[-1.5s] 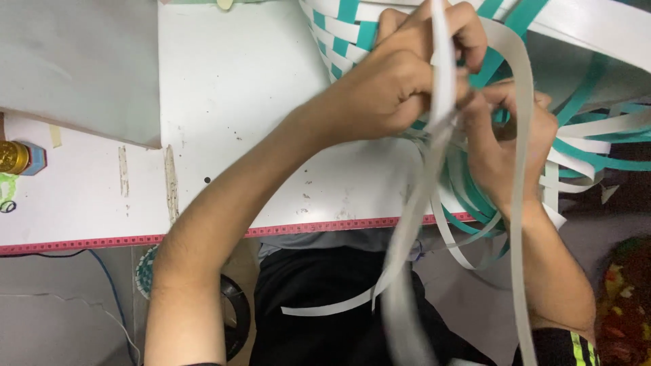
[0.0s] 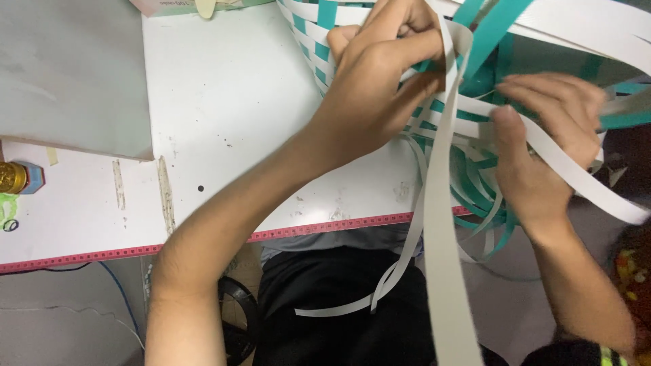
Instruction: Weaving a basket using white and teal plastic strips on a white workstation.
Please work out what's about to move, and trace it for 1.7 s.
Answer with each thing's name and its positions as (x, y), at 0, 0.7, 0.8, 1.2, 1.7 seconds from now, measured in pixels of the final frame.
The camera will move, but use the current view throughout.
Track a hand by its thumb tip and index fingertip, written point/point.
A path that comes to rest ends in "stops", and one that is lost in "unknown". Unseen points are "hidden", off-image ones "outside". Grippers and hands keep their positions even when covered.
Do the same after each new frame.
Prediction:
long white plastic strip: (438, 198) (477, 197) (497, 196) (503, 196) (501, 200)
left hand: (440, 62)/(437, 85) (428, 67)/(429, 87) (415, 57)/(426, 50) (368, 20)/(410, 36) (366, 49)/(393, 74)
right hand: (498, 111)/(501, 94) (443, 96)/(445, 114) (449, 87)/(462, 115) (444, 92)/(446, 113) (447, 81)/(474, 127)

